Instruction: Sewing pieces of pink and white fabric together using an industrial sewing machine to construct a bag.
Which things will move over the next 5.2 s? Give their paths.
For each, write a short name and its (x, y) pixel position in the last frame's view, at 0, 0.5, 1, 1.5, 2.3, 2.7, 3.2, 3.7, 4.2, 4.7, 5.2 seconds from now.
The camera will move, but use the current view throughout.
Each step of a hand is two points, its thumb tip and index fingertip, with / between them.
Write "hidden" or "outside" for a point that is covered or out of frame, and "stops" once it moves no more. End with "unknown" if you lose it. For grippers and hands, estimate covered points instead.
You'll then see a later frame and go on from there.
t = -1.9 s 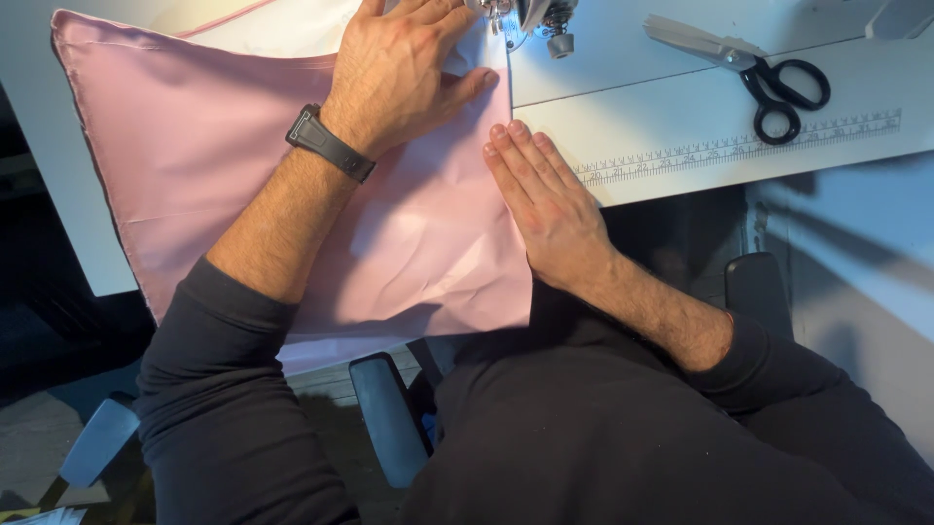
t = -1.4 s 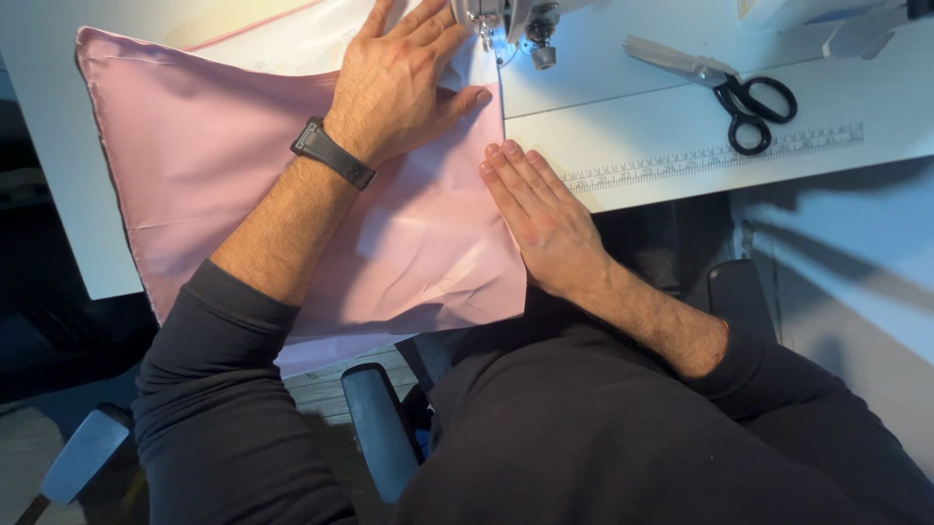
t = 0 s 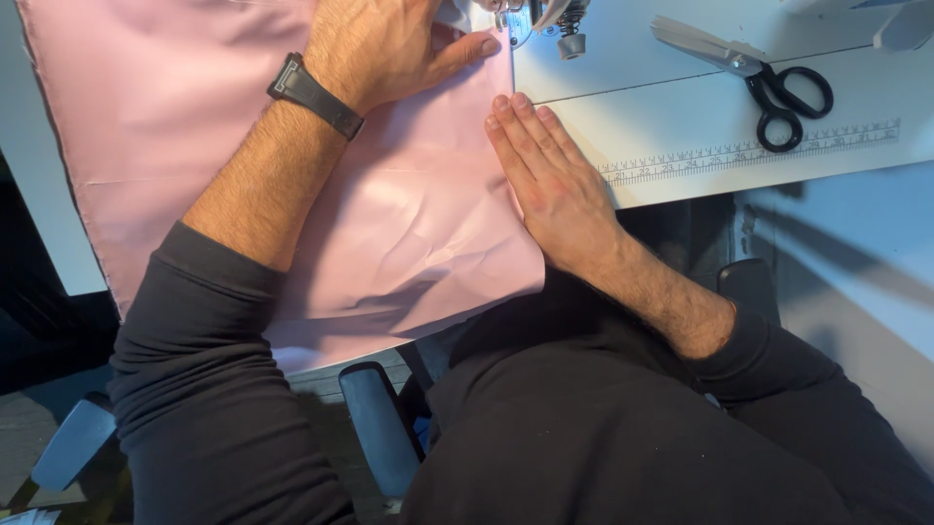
pink and white fabric bag: (299, 163) (297, 170) (295, 177) (298, 177) (297, 179) (322, 205) (288, 180) (355, 151) (266, 187) (273, 183) (293, 189)
right hand: (519, 180)/(495, 119) (580, 245)/(570, 109) (798, 135)/(891, 49) (813, 101)/(851, 40) (658, 195)/(658, 189) (519, 322)/(525, 291) (524, 261)/(493, 250) (503, 265)/(492, 257) (502, 239)/(482, 249) (504, 253)/(485, 258) (524, 289)/(510, 292)

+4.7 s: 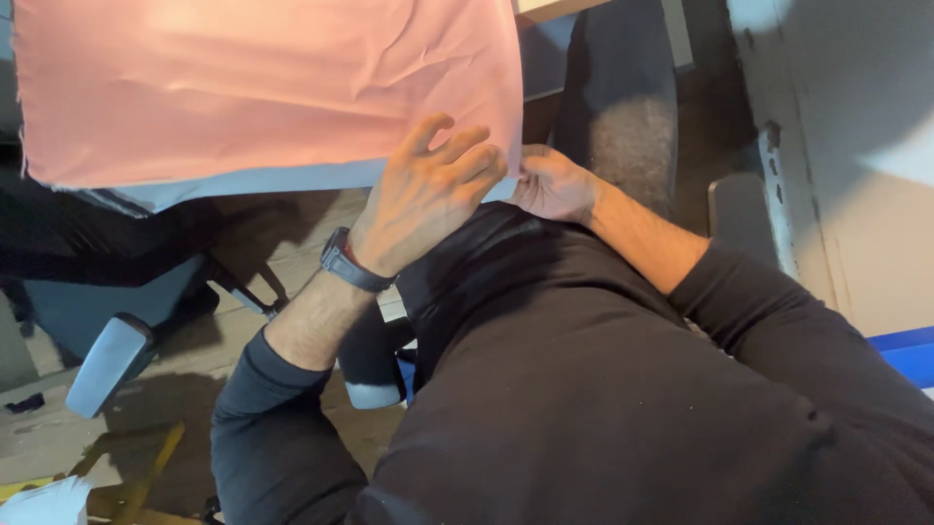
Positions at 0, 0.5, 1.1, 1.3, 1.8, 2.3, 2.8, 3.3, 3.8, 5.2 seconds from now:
pink and white fabric bag: (277, 66) (296, 69) (286, 84) (280, 74) (287, 70) (275, 97) (273, 104) (273, 100) (262, 96) (265, 91)
left hand: (479, 178)/(491, 171) (491, 187)/(499, 159) (535, 167)/(503, 176) (523, 159)/(499, 176) (494, 201)/(495, 176) unknown
right hand: (517, 159)/(498, 164) (538, 186)/(524, 190) (513, 212)/(518, 190) (534, 187)/(527, 186) (505, 145)/(504, 176) (493, 183)/(498, 205) (504, 228)/(502, 250) (488, 125)/(487, 155) (490, 130)/(495, 164) (491, 132)/(491, 163)

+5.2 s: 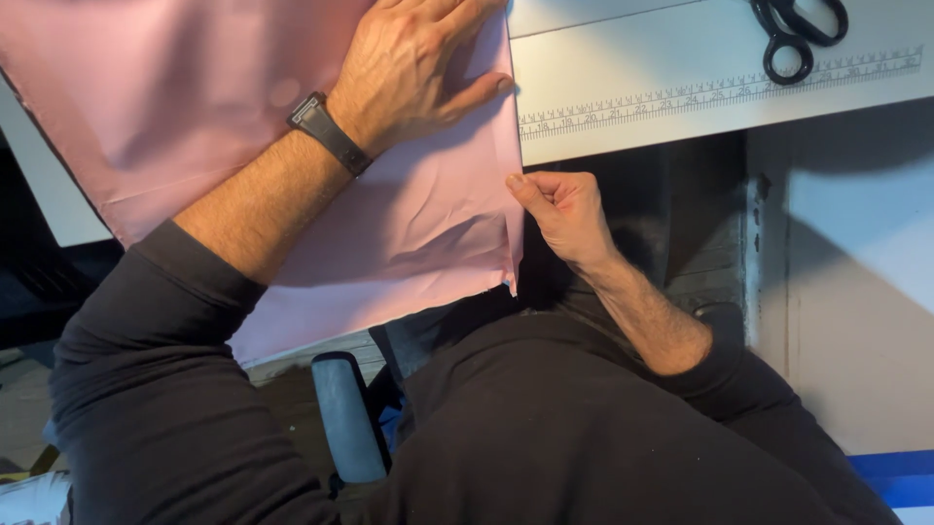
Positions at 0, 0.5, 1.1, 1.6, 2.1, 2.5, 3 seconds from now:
pink and white fabric bag: (292, 139) (290, 144) (282, 118) (295, 115) (297, 127) (301, 134) (291, 121)
left hand: (498, 74)/(490, 4) (499, 42)/(485, 23) (525, 124)/outside (530, 122)/outside (518, 145)/outside (515, 148)/outside (519, 138)/outside
right hand: (514, 181)/(511, 209) (510, 179)/(517, 212) (524, 184)/(525, 186) (518, 193)/(522, 141) (519, 210)/(526, 181) (492, 218)/(513, 114) (477, 201)/(512, 105)

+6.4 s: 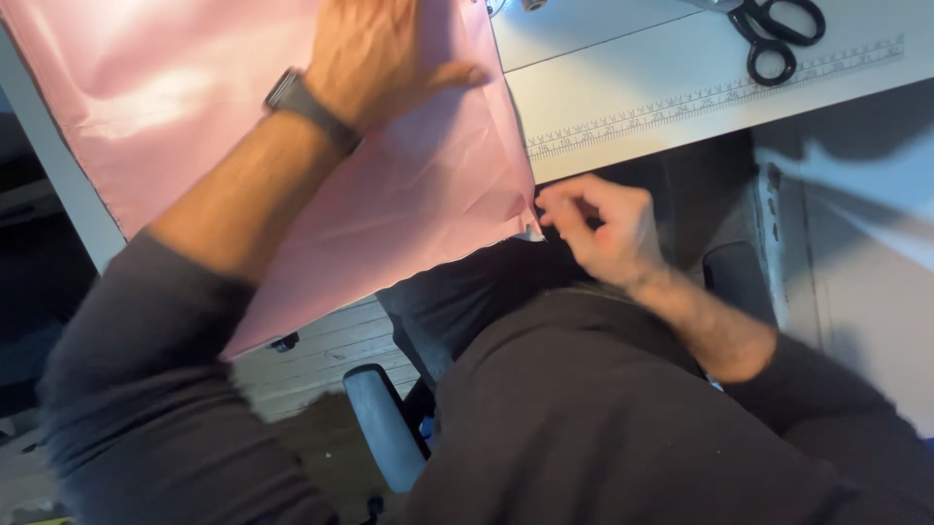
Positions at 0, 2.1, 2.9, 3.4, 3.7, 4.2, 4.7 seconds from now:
pink and white fabric bag: (292, 124) (433, 185) (265, 144) (251, 128) (256, 126) (241, 124) (230, 128)
left hand: (465, 97)/outside (154, 248)/(174, 234) (483, 218)/(487, 171) (484, 217)/(482, 193) (513, 168)/(490, 177) (482, 129)/(465, 140) (471, 199)/(455, 194)
right hand: (553, 193)/(550, 194) (488, 250)/(466, 249) (530, 178)/(499, 169) (521, 170)/(507, 182) (499, 183)/(518, 190) (508, 168)/(485, 155) (499, 169)/(484, 181)

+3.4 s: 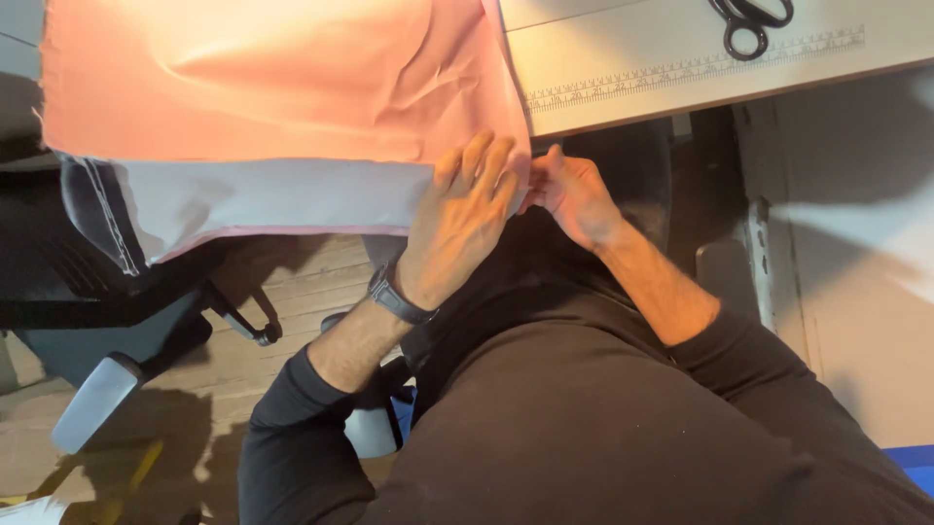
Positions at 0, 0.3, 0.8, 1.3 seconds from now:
pink and white fabric bag: (292, 95) (295, 95) (281, 90) (273, 92)
left hand: (506, 201)/(507, 177) (537, 158)/(514, 165) (509, 120)/(492, 129) (495, 182)/(480, 177)
right hand: (539, 167)/(524, 178) (516, 178)/(534, 186) (527, 163)/(506, 150) (518, 164)/(502, 174)

